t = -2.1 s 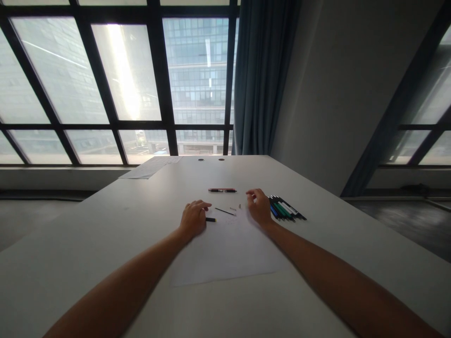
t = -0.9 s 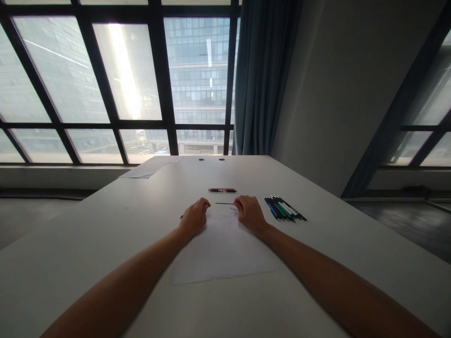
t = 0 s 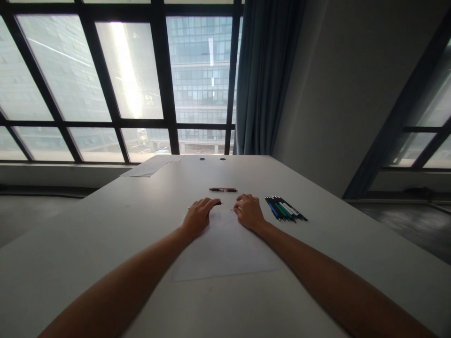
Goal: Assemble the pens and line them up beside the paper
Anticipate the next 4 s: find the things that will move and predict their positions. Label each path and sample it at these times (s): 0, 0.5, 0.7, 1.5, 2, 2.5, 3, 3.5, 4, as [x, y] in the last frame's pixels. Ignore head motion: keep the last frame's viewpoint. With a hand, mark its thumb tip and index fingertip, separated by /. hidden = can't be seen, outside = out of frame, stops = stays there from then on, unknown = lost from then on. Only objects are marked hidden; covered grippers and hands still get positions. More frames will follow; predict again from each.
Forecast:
left hand: [208, 209]/[219, 202] [208, 212]/[218, 206] [208, 213]/[220, 206] [208, 216]/[222, 205] stops
right hand: [236, 207]/[235, 209] [231, 203]/[229, 206] [230, 204]/[228, 207] [237, 203]/[234, 198] [241, 205]/[238, 206] [233, 206]/[231, 206] [229, 209]/[226, 210] stops

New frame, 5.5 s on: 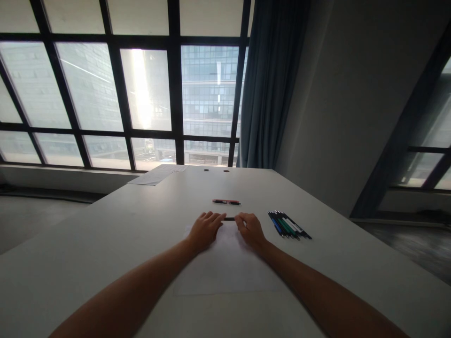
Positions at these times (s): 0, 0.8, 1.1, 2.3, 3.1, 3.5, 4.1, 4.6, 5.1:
yellow pen with black grip: [227, 219] [237, 219] [237, 221] [260, 209] [254, 207] [255, 211] [257, 216] [258, 216] [233, 217]
left hand: [218, 223]/[226, 217] [220, 227]/[224, 225] [220, 228]/[223, 228] [220, 228]/[223, 230] [221, 228]/[223, 230] [220, 228]/[223, 230] [220, 228]/[223, 230] [220, 228]/[223, 230] [229, 237]/[233, 221]
right hand: [236, 215]/[239, 227] [238, 210]/[237, 215] [236, 208]/[236, 202] [265, 190]/[257, 206] [257, 190]/[249, 206] [240, 210]/[243, 214] [244, 226]/[247, 227] [245, 225]/[248, 226] [240, 214]/[236, 203]

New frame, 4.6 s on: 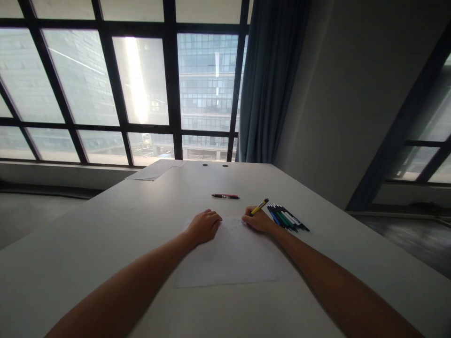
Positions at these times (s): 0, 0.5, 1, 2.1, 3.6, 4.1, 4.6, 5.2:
yellow pen with black grip: [257, 209] [233, 210] [235, 213] [286, 210] [298, 218] stops
red pen with black grip: [225, 196] [225, 196] [225, 196] [225, 196] [212, 208] [220, 214] [210, 212] [217, 210]
left hand: [220, 222]/[222, 223] [229, 231]/[232, 215] [230, 237]/[233, 220] [226, 226]/[223, 232] [216, 209]/[219, 206] [218, 215]/[221, 210] [217, 213]/[215, 210] [221, 214]/[222, 207]
right hand: [245, 219]/[248, 220] [240, 208]/[236, 198] [238, 202]/[235, 197] [269, 199]/[269, 200] [227, 212]/[226, 208] [231, 211]/[229, 214] [237, 210]/[234, 207] [231, 207]/[230, 216]

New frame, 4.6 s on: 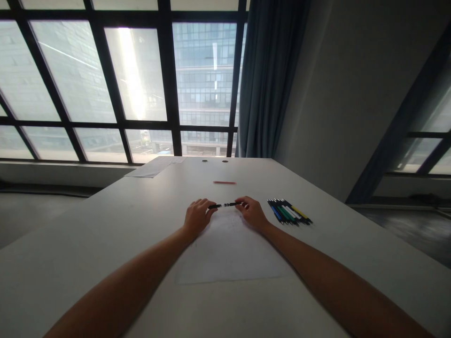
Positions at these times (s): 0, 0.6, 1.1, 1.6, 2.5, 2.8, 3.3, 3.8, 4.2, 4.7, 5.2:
left hand: [216, 209]/[215, 206] [221, 209]/[222, 202] [221, 215]/[219, 214] [219, 213]/[219, 212] [218, 213]/[217, 213] [217, 211]/[215, 212] [221, 215]/[216, 212] [216, 216]/[218, 214] [215, 216]/[217, 215] [215, 217]/[216, 216] [212, 214]/[213, 214]
right hand: [237, 205]/[235, 202] [231, 203]/[230, 212] [225, 210]/[226, 219] [225, 211]/[226, 212] [228, 212]/[227, 211] [231, 208]/[230, 207] [227, 213]/[225, 211] [231, 210]/[229, 209] [237, 207]/[234, 205] stops

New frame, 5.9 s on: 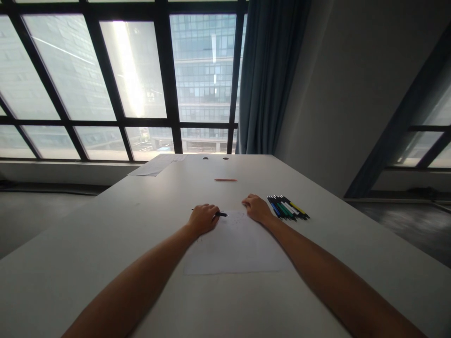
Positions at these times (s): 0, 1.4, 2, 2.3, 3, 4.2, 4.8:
red pen with black grip: [210, 212] [211, 214] [210, 212] [211, 211] [211, 212] [209, 209] [200, 206]
left hand: [218, 216]/[218, 215] [220, 217]/[220, 216] [218, 216]/[220, 214] [219, 213]/[220, 211] [222, 214]/[221, 213] [224, 212]/[218, 212] [214, 204]/[209, 206]
right hand: [247, 204]/[241, 204] [249, 204]/[241, 203] [243, 201]/[237, 200] [230, 209]/[227, 209] [241, 203]/[241, 204] [229, 210]/[229, 210] [254, 195]/[253, 197]

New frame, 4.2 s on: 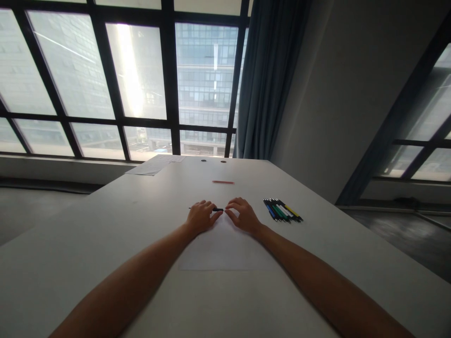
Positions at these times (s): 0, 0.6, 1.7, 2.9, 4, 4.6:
red pen with black grip: [207, 208] [198, 206] [204, 209] [200, 205] [199, 205] [207, 207]
thin dark ink refill: hidden [246, 196] [235, 209] [236, 201] [235, 203] hidden
left hand: [222, 212]/[216, 212] [211, 204]/[206, 206] [208, 211]/[215, 208] [205, 204]/[210, 202] [205, 203]/[209, 202] [213, 207]/[216, 204]
right hand: [227, 210]/[227, 210] [251, 197]/[249, 199] [240, 204]/[240, 207] stops

